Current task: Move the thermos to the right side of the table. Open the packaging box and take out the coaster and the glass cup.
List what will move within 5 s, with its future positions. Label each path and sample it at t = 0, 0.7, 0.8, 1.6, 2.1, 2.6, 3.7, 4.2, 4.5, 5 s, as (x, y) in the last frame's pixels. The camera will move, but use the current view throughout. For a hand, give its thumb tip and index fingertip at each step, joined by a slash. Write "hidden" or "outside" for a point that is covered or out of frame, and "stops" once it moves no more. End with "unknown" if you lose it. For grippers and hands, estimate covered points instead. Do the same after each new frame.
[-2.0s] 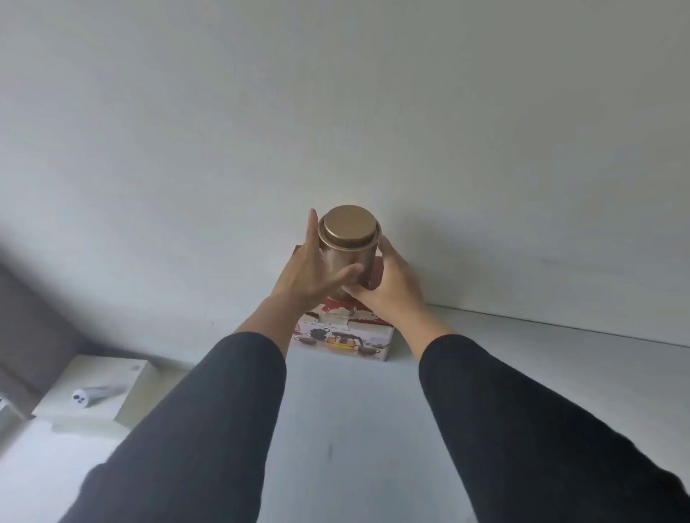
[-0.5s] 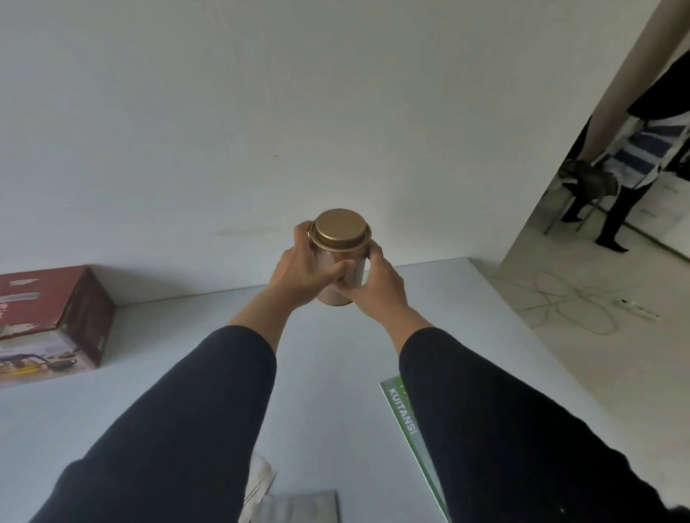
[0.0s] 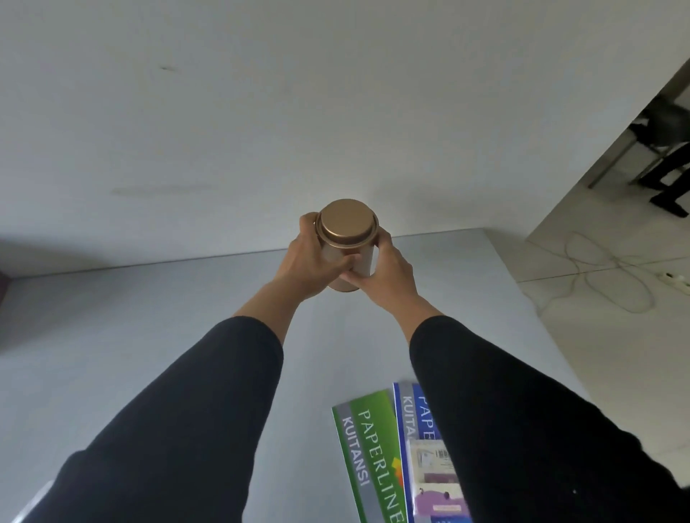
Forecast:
left hand: (357, 257)/(324, 219) (364, 252)/(335, 217) (365, 258)/(332, 219) (85, 315)/(22, 258) outside outside outside outside outside outside
right hand: (339, 267)/(367, 232) (351, 257)/(374, 227) (351, 259)/(373, 232) (147, 332)/(219, 283) outside outside outside outside outside outside

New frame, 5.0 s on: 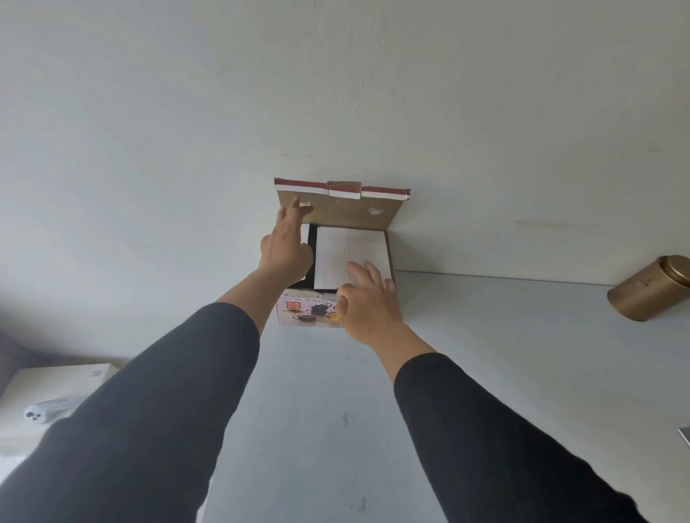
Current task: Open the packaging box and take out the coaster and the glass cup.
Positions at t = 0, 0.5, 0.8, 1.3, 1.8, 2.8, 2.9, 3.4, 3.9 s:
left hand: (296, 246)/(307, 206) (318, 243)/(329, 195) (319, 247)/(330, 200) (312, 231)/(318, 206) (337, 231)/(332, 229) (308, 286)/(304, 277) (312, 289)/(308, 276) (312, 292)/(310, 283) (309, 279)/(308, 268)
right hand: (343, 296)/(342, 297) (406, 279)/(425, 246) (413, 289)/(417, 301) (353, 285)/(365, 243) (348, 283)/(365, 243) (346, 286)/(367, 227) (346, 287)/(366, 237) (343, 282)/(362, 247) (350, 275)/(376, 215)

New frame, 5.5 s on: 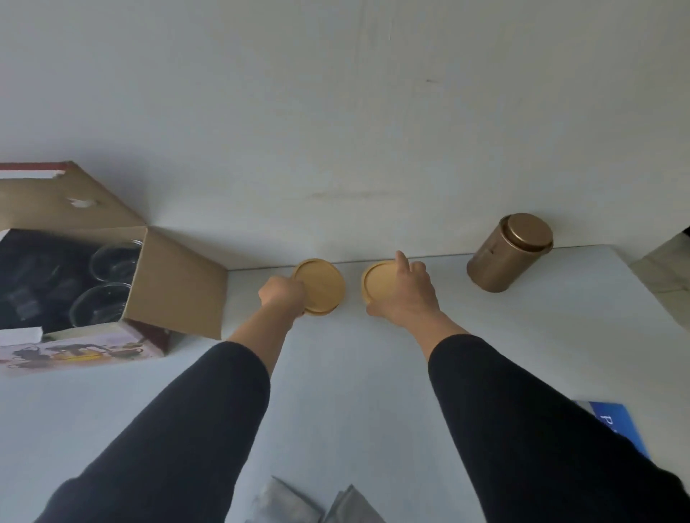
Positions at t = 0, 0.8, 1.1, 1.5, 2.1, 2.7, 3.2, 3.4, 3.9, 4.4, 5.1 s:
red cardboard packaging box: (70, 293) (70, 293) (70, 293) (70, 293) (70, 293) (80, 309) (82, 308) (83, 312) (69, 335) (67, 357) (74, 352)
round wooden coaster: (318, 287) (333, 280) stops
glass cup with black handle: (100, 307) (100, 307) (100, 307) (100, 307) (100, 307) hidden hidden hidden hidden (106, 350) (108, 344)
left hand: (296, 284)/(301, 292) (353, 300)/(302, 259) (354, 301)/(301, 263) (294, 288)/(246, 251) (12, 315)/outside (13, 328)/outside (17, 328)/outside (15, 342)/outside (1, 378)/outside outside outside
right hand: (367, 308)/(398, 250) (367, 295)/(395, 248) (369, 297)/(396, 249) (338, 265)/(362, 226) (52, 304)/(104, 268) (85, 325)/(126, 295) (85, 334)/(123, 307) (77, 340)/(110, 313) (50, 372)/(91, 311) (54, 395)/(124, 324) (52, 384)/(131, 308)

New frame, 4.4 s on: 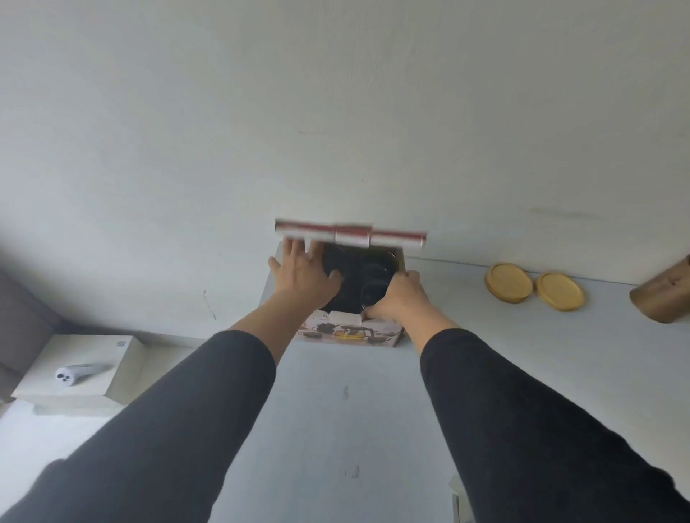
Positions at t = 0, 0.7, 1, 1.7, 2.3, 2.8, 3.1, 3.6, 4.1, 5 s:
glass cup with black handle: (376, 293) (376, 290) (379, 269) (522, 273) (581, 332) (575, 326) (580, 328) stops
glass cup with black handle: (377, 266) (377, 266) (377, 266) (377, 266) (377, 266) (377, 266) (377, 266) (377, 266) (374, 266) (446, 257)
left hand: (335, 267)/(320, 240) (328, 252)/(316, 229) (325, 267)/(313, 242) (475, 317)/(465, 277) (520, 370)/(476, 327) (516, 370)/(475, 325) (514, 345)/(480, 303) (391, 298)/(336, 249) (383, 301)/(329, 250) (436, 301)/(396, 256)
right hand: (357, 314)/(389, 278) (360, 306)/(396, 268) (359, 291)/(396, 253) (499, 279)/(545, 266) (568, 333)/(604, 330) (565, 326)/(602, 320) (561, 296)/(600, 275) (403, 280)/(416, 249) (368, 281)/(386, 244) (423, 272)/(461, 244)

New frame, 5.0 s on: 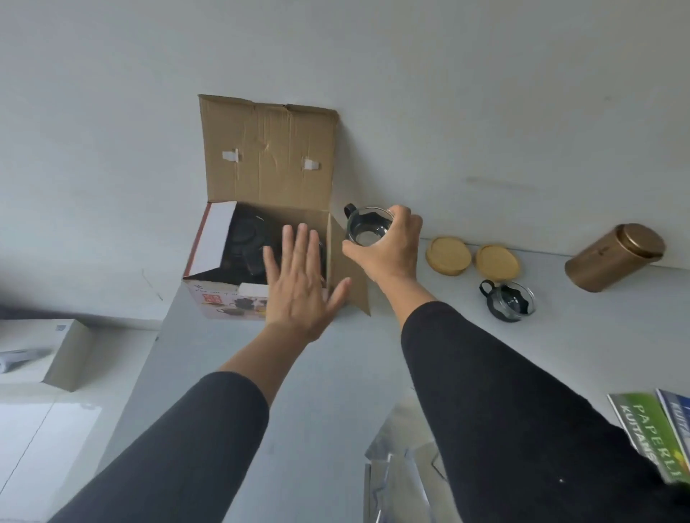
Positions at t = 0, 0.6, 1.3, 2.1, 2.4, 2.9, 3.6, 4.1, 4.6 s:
glass cup with black handle: (369, 228) (447, 302) (453, 294) stops
glass cup with black handle: (305, 279) (305, 279) (305, 279) hidden hidden hidden (298, 278) (296, 273) (298, 250)
left hand: (349, 273)/(311, 227) (414, 356)/(373, 313) (411, 353)/(375, 312) (320, 343)/(264, 318) stops
right hand: (342, 244)/(384, 214) (425, 307)/(459, 296) (435, 303)/(480, 285) (299, 276)/(293, 259) (305, 275)/(287, 259) (302, 286)/(289, 264) (311, 283)/(289, 272) (313, 285)/(279, 263) (304, 273)/(283, 227)

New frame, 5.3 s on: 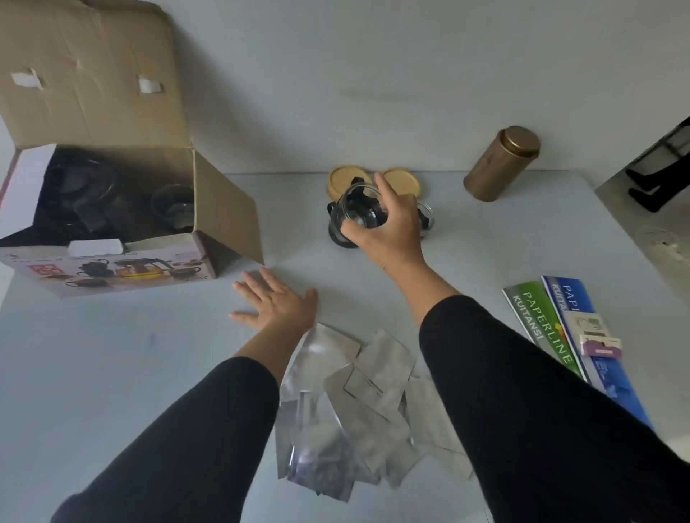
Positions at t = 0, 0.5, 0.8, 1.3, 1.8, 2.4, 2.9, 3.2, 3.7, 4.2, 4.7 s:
glass cup with black handle: (364, 206) (422, 265) stops
glass cup with black handle: (174, 206) (174, 206) (174, 206) (174, 206) (174, 206) (168, 208) (173, 204) (143, 163) (305, 234) (355, 273) (360, 272)
left hand: (310, 285)/(260, 266) (322, 282)/(276, 268) (323, 281)/(275, 268) (318, 281)/(276, 267) (222, 303)/(157, 304) (218, 303)/(122, 295) (212, 301)/(123, 294) (226, 295)/(114, 292) (223, 300)/(149, 293) (227, 300)/(155, 293) (228, 299)/(158, 289)
right hand: (342, 223)/(375, 176) (405, 279)/(432, 251) (410, 278)/(432, 245) (424, 277)/(445, 231) (263, 211)/(262, 179) (171, 216)/(174, 187) (172, 214)/(181, 172) (119, 198)/(156, 144) (276, 250)/(321, 211) (337, 289)/(372, 250) (344, 288)/(374, 244)

